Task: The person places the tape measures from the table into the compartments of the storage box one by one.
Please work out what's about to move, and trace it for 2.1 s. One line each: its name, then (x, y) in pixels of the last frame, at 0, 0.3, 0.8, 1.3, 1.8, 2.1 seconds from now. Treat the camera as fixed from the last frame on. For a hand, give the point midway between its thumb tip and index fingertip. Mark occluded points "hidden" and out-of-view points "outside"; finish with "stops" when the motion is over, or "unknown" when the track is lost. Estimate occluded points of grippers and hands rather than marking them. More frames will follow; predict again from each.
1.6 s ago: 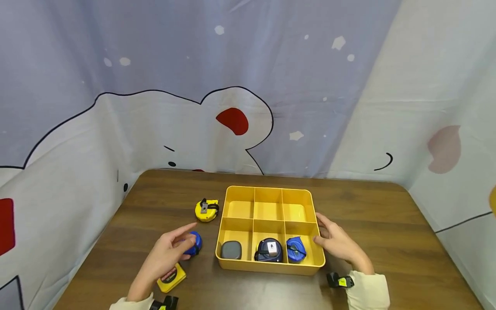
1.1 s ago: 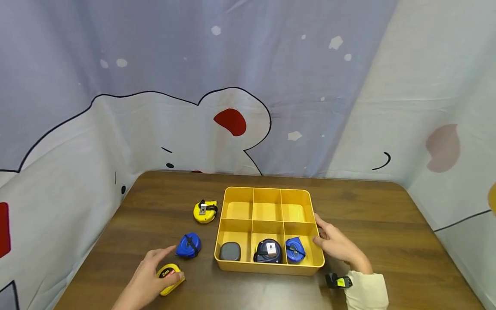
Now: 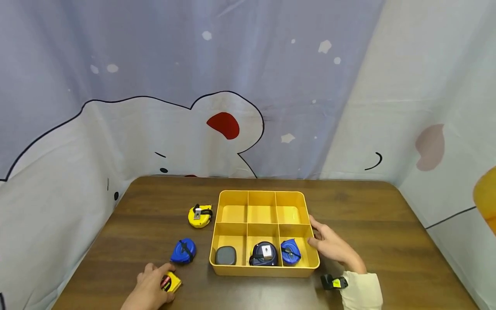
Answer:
yellow tape measure with round black and red label: (170, 283) (169, 276) (177, 268) (191, 250) (209, 236) (226, 228)
left hand: (178, 282) (178, 274) (186, 266) (200, 247) (215, 234) (232, 227)

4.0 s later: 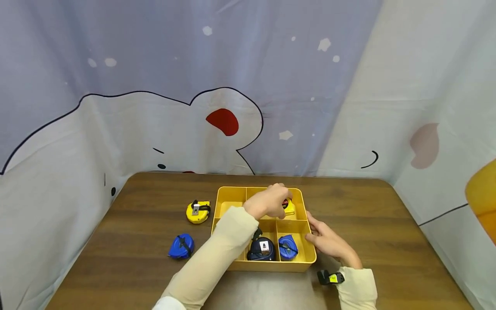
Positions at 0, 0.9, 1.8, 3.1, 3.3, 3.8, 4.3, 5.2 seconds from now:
yellow tape measure with round black and red label: (288, 207) (295, 209) (294, 215) hidden hidden (284, 217) stops
left hand: (286, 207) (290, 212) (288, 213) (289, 212) (288, 212) (282, 221) (245, 221) (195, 243)

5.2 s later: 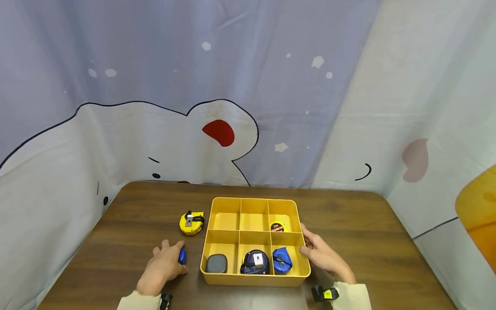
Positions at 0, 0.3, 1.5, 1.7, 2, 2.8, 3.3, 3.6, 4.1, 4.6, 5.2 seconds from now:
blue tape measure with black strap: (181, 256) (181, 255) (186, 247) (188, 244) (192, 237) (215, 224) (226, 220) (238, 219) (254, 213) (260, 211) (262, 216)
left hand: (187, 254) (187, 255) (189, 247) (191, 246) (196, 238) (217, 227) (230, 224) (240, 224) (256, 218) (260, 219) (261, 222)

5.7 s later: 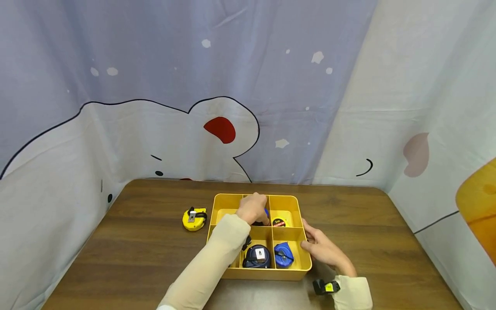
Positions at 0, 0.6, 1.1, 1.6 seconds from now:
blue tape measure with black strap: (266, 214) hidden hidden (257, 224)

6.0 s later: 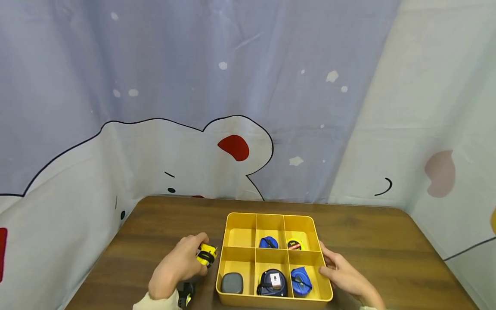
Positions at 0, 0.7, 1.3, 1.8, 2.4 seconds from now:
yellow tape measure with metal clip and black strap: (206, 255) (218, 254) (233, 236) (243, 228) (245, 227)
left hand: (207, 254) (218, 256) (234, 238) (245, 231) (247, 228)

